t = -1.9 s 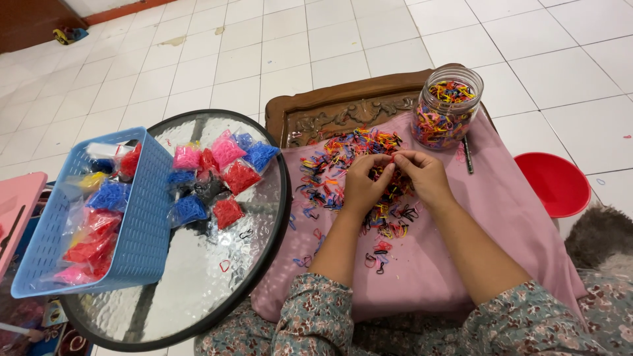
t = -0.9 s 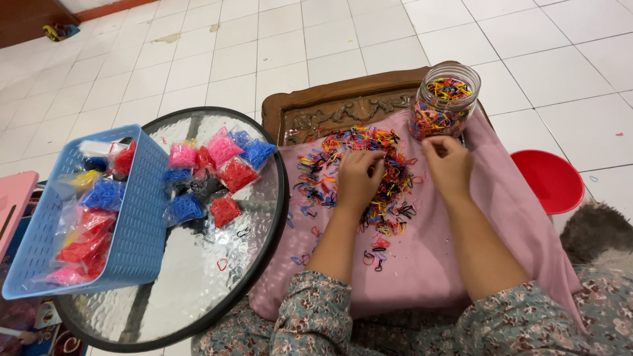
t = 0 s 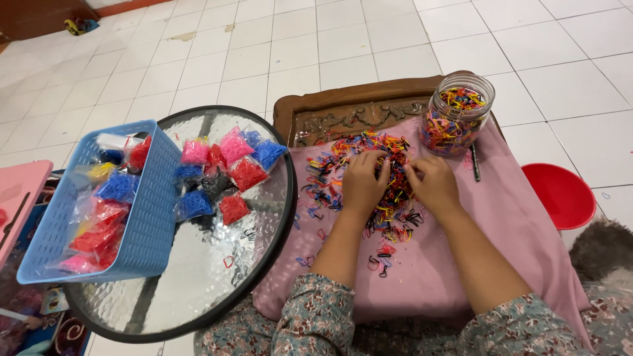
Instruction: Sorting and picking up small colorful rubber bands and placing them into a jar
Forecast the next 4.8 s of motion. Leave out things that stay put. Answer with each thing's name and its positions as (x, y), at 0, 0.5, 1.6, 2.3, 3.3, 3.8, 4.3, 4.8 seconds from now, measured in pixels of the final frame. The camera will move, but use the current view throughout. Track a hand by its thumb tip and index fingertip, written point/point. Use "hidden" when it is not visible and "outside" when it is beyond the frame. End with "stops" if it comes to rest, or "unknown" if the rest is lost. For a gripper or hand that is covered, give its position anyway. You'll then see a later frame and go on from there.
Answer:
left hand: (386, 162)/(386, 155) (382, 173)/(378, 162) (385, 173)/(384, 167) (385, 173)/(384, 169) (383, 166)/(382, 166) (391, 173)/(388, 158) (385, 165)/(387, 161) (393, 174)/(385, 153)
right hand: (407, 168)/(408, 168) (398, 179)/(397, 170) (395, 175)/(395, 174) (395, 178)/(401, 176) (397, 175)/(399, 172) (399, 174)/(398, 166) (399, 175)/(398, 169) (404, 171)/(407, 154)

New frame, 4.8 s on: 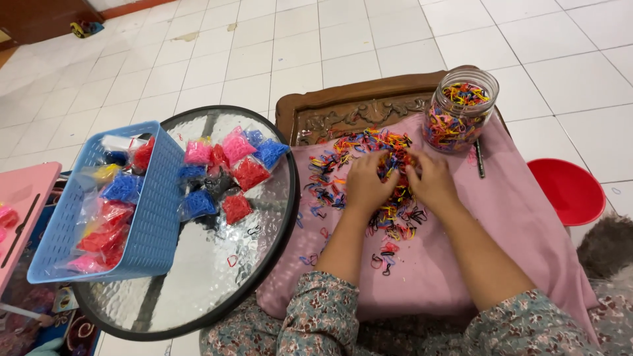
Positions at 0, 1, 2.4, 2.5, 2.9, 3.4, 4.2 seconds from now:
red rubber band: hidden (397, 168) (429, 170) (428, 172) (428, 157) (427, 176) (424, 166)
left hand: (396, 173)/(388, 152) (396, 174)/(396, 169) (398, 173)/(404, 164) (408, 176)/(414, 170) (427, 193)/(424, 183) (395, 188)/(393, 178) (393, 180)/(397, 169)
right hand: (407, 170)/(409, 153) (400, 170)/(399, 166) (435, 175)/(437, 169) (436, 175)/(438, 171) (435, 164)/(436, 161) (434, 177)/(435, 176) (431, 169)/(428, 164)

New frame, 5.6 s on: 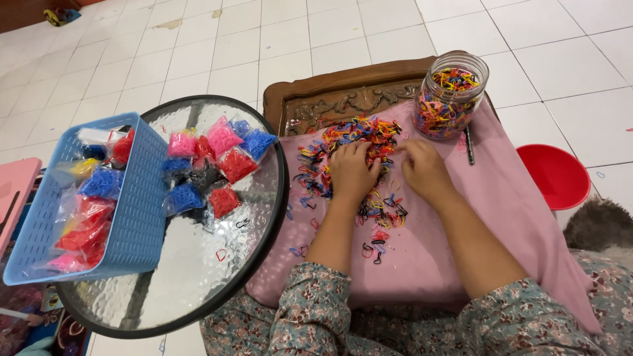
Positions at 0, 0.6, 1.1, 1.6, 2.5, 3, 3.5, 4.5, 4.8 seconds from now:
red rubber band: (398, 148) (382, 145) (387, 142) (394, 147) (430, 151) (429, 165) stops
left hand: (378, 161)/(371, 145) (376, 156)/(378, 138) (394, 162)/(387, 135) (388, 154)/(392, 145) (383, 156)/(392, 145) (361, 149)/(364, 140) (345, 150)/(351, 137) (375, 156)/(376, 144) (352, 144)/(348, 132)
right hand: (408, 161)/(395, 153) (396, 162)/(387, 147) (400, 153)/(396, 140) (402, 154)/(400, 143) (435, 147)/(427, 145) (433, 154)/(432, 156) (419, 165)/(420, 159) (386, 163)/(380, 150) (386, 163)/(381, 156)

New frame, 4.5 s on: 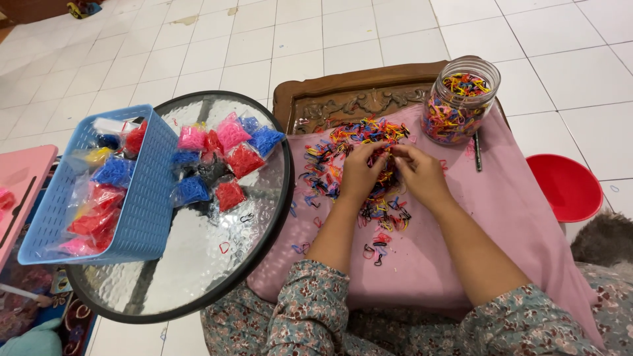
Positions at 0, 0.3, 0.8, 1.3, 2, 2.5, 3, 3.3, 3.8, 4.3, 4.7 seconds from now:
left hand: (386, 157)/(387, 144) (363, 143)/(359, 131) (352, 143)/(355, 124) (366, 145)/(369, 134) (392, 158)/(393, 147) (384, 149)/(384, 141) (375, 143)/(373, 134) (393, 153)/(393, 144) (380, 148)/(382, 139) (369, 153)/(369, 147) (413, 180)/(411, 165)
right hand: (396, 164)/(391, 150) (396, 164)/(391, 156) (375, 188)/(376, 170) (394, 171)/(386, 162) (404, 152)/(399, 146) (406, 153)/(404, 146) (388, 172)/(388, 166) (393, 156)/(398, 141) (405, 152)/(405, 148) (439, 151)/(442, 154) (426, 170)/(429, 164)

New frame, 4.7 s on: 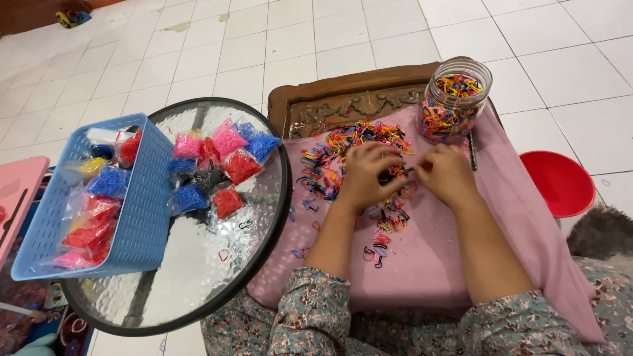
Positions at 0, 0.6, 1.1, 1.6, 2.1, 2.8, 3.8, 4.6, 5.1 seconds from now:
red rubber band: hidden hidden hidden hidden hidden (383, 147) (391, 151) (429, 147) (429, 169)
left hand: (407, 180)/(405, 165) (372, 163)/(372, 155) (365, 156)/(365, 145) (355, 153)/(346, 140) (339, 144)/(339, 137) (377, 153)/(377, 145) (372, 149)/(368, 138) (374, 151)/(370, 142) (375, 153)/(374, 145)
right hand: (420, 169)/(422, 164) (410, 184)/(414, 179) (434, 162)/(439, 158) (405, 169)/(403, 162) (367, 196)/(363, 190) (392, 160)/(393, 153) (397, 157)/(392, 148) (432, 134)/(423, 142) (429, 170)/(430, 165)

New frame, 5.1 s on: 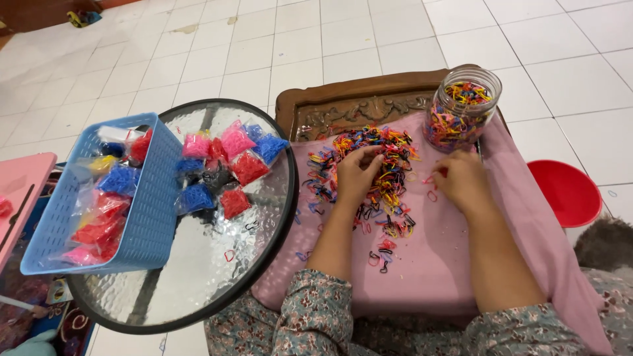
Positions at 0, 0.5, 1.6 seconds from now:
red rubber band: (435, 175) (437, 173) (451, 169)
left hand: (382, 158)/(381, 150) (380, 157)/(379, 148) (398, 174)/(393, 161)
right hand: (436, 176)/(436, 171) (430, 180)/(430, 174) (396, 169)/(398, 164)

